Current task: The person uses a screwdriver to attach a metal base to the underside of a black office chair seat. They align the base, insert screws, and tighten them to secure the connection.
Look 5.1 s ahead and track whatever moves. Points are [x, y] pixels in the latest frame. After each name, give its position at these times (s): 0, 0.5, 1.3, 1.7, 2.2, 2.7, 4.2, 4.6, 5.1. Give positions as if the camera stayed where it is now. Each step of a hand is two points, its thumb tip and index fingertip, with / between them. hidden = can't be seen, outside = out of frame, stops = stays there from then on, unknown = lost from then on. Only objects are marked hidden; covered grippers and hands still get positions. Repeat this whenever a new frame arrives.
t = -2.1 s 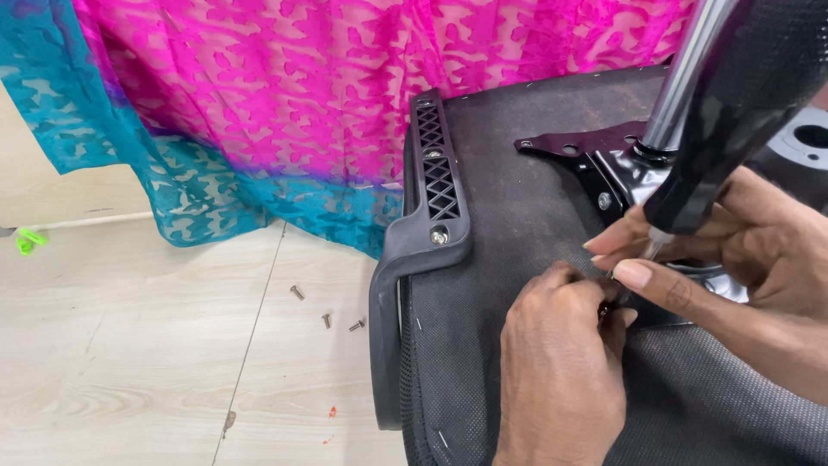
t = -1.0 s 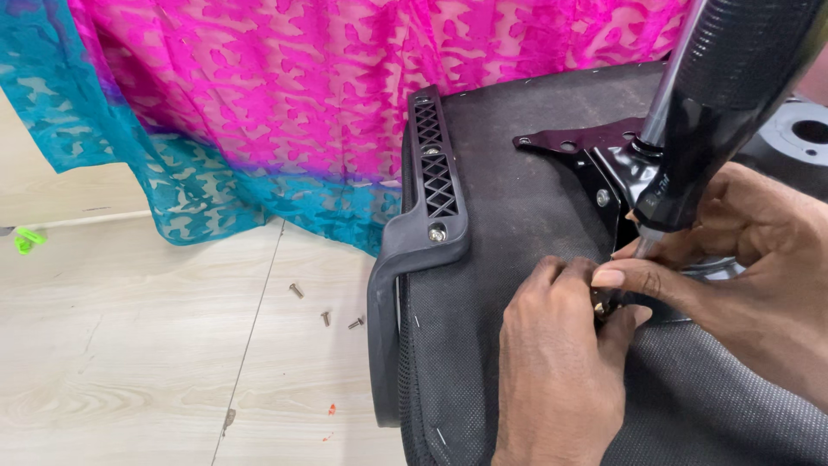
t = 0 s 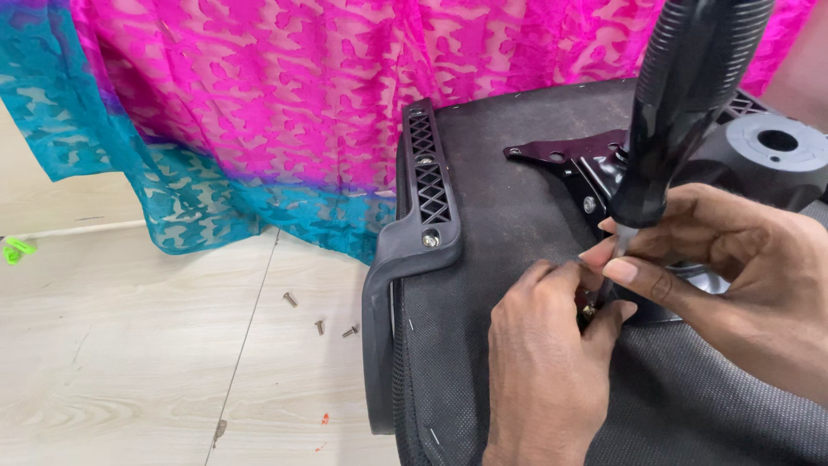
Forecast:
black-handled screwdriver: [657, 153] [646, 150] [694, 144] [680, 148] [665, 158] [677, 169] [710, 171] [692, 173] [682, 175]
left hand: [629, 300]/[598, 295] [610, 290]/[604, 304] [608, 289]/[605, 306] [616, 319]/[596, 297] [615, 308]/[604, 304] [625, 313]/[608, 305] [619, 317]/[610, 310] [632, 324]/[603, 310] [618, 307]/[613, 311]
right hand: [620, 270]/[621, 235] [610, 274]/[619, 262] [613, 274]/[608, 238] [628, 271]/[624, 241] [627, 275]/[606, 236] [626, 285]/[641, 258] [627, 277]/[626, 248] [632, 276]/[632, 239] [638, 274]/[626, 224]

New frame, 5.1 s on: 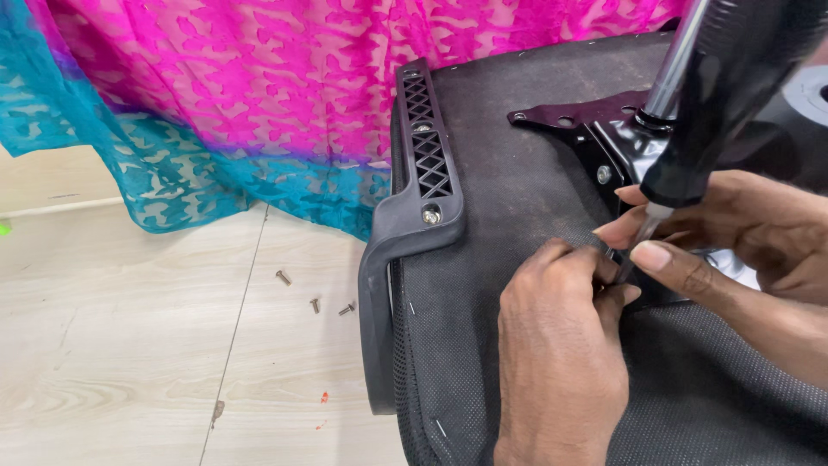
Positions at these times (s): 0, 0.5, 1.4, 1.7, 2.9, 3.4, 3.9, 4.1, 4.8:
black-handled screwdriver: [695, 140] [687, 141] [703, 140] [731, 144] [697, 136] [700, 134] [706, 139] [723, 141] [698, 135]
left hand: [624, 282]/[618, 286] [647, 278]/[611, 279] [620, 296]/[613, 276] [621, 271]/[608, 281] [624, 274]/[605, 246] [608, 286]/[610, 270] [627, 287]/[590, 289] [628, 279]/[594, 283] [640, 285]/[608, 252]
right hand: [645, 248]/[632, 195] [634, 247]/[641, 216] [626, 258]/[628, 232] [621, 259]/[634, 229] [628, 253]/[650, 234] [628, 243]/[629, 205] [611, 249]/[647, 244] [614, 254]/[627, 230] [631, 247]/[639, 170]

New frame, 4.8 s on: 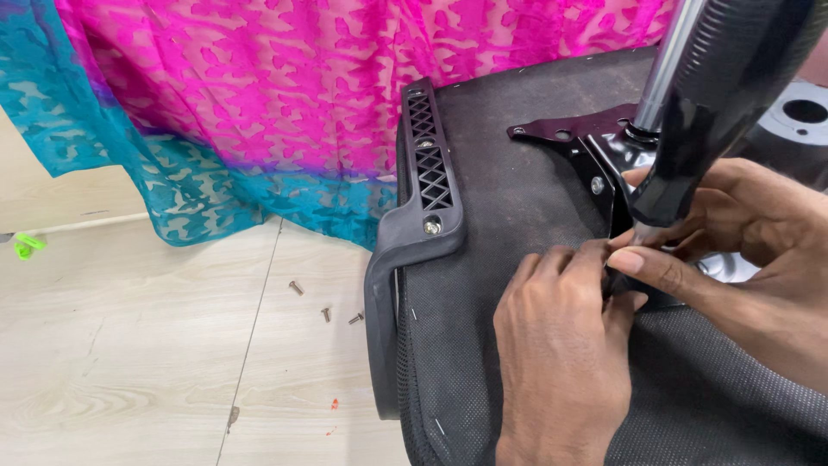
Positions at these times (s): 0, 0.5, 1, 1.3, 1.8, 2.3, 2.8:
black-handled screwdriver: [692, 145] [701, 149] [700, 144] [696, 144] [689, 145] [685, 131] [674, 126]
left hand: [641, 291]/[610, 259] [623, 287]/[610, 265] [622, 310]/[618, 277] [642, 298]/[614, 265] [621, 279]/[622, 281] [625, 296]/[615, 282] [617, 293]/[605, 281]
right hand: [632, 254]/[638, 180] [628, 253]/[632, 183] [640, 251]/[638, 163] [634, 246]/[636, 178] [639, 244]/[637, 168] [676, 193]/[665, 107] [632, 209]/[648, 125]

